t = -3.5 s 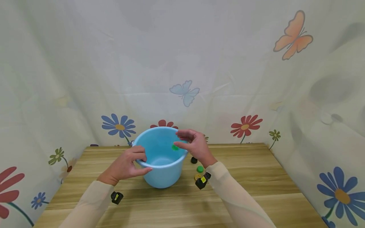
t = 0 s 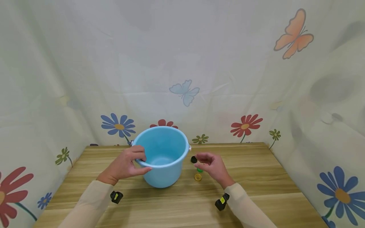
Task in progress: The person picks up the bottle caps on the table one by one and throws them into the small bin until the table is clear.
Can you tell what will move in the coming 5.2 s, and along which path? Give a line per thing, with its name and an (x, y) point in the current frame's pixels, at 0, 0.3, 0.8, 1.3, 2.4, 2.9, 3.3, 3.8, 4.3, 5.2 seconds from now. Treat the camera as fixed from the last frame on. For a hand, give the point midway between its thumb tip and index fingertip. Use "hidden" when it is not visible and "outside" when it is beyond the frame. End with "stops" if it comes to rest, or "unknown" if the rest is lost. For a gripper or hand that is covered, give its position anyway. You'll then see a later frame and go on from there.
right hand: (192, 158) (193, 161) (193, 165) (193, 169) (193, 173) stops

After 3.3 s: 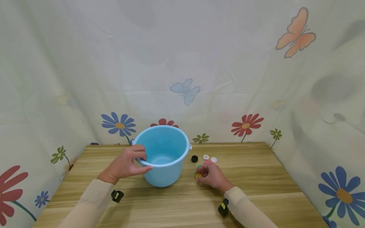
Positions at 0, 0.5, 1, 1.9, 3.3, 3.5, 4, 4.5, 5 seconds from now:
yellow bottle cap: (198, 177) (198, 177) (198, 176) (198, 175) (200, 160) (201, 157) (201, 150) (199, 144) (195, 141)
right hand: (193, 174) (193, 175) (193, 175) (193, 173) (195, 159) (197, 156) (197, 149) (195, 143) (191, 140)

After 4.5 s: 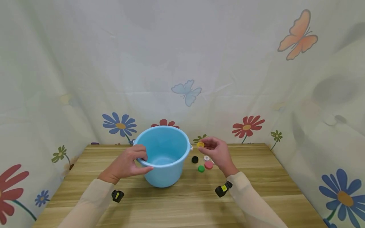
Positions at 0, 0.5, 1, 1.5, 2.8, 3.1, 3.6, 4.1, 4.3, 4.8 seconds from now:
yellow bottle cap: (200, 145) (196, 142) (191, 140) (187, 138) (180, 137) (180, 137) (177, 157) hidden hidden hidden
right hand: (196, 144) (192, 141) (187, 139) (182, 137) (177, 136) (176, 136) (175, 136) (177, 135) (179, 136) (185, 136)

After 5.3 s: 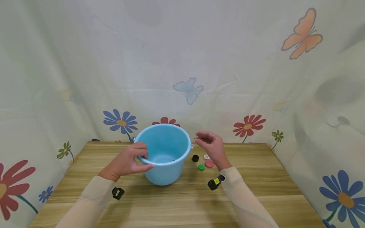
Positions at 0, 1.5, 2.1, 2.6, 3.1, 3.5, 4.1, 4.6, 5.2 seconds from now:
right hand: (192, 136) (210, 143) (212, 146) (212, 151) (211, 155) (211, 157) stops

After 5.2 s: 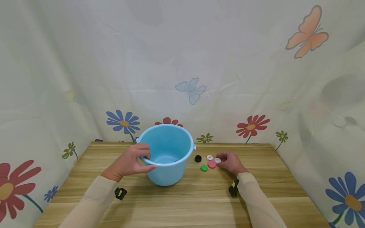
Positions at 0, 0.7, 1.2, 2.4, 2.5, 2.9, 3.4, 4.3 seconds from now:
white bottle cap: (218, 160) (219, 160) (220, 157) (212, 148) (210, 147) (208, 145) (205, 143) (194, 139)
right hand: (212, 159) (214, 158) (214, 157) (206, 148) (205, 147) (203, 145) (200, 143) (190, 139)

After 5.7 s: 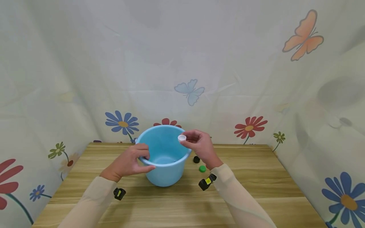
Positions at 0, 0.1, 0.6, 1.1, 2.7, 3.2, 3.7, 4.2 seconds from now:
right hand: (178, 137) (178, 137) (177, 136) (179, 134) (195, 142) (197, 147) (201, 150) (205, 153)

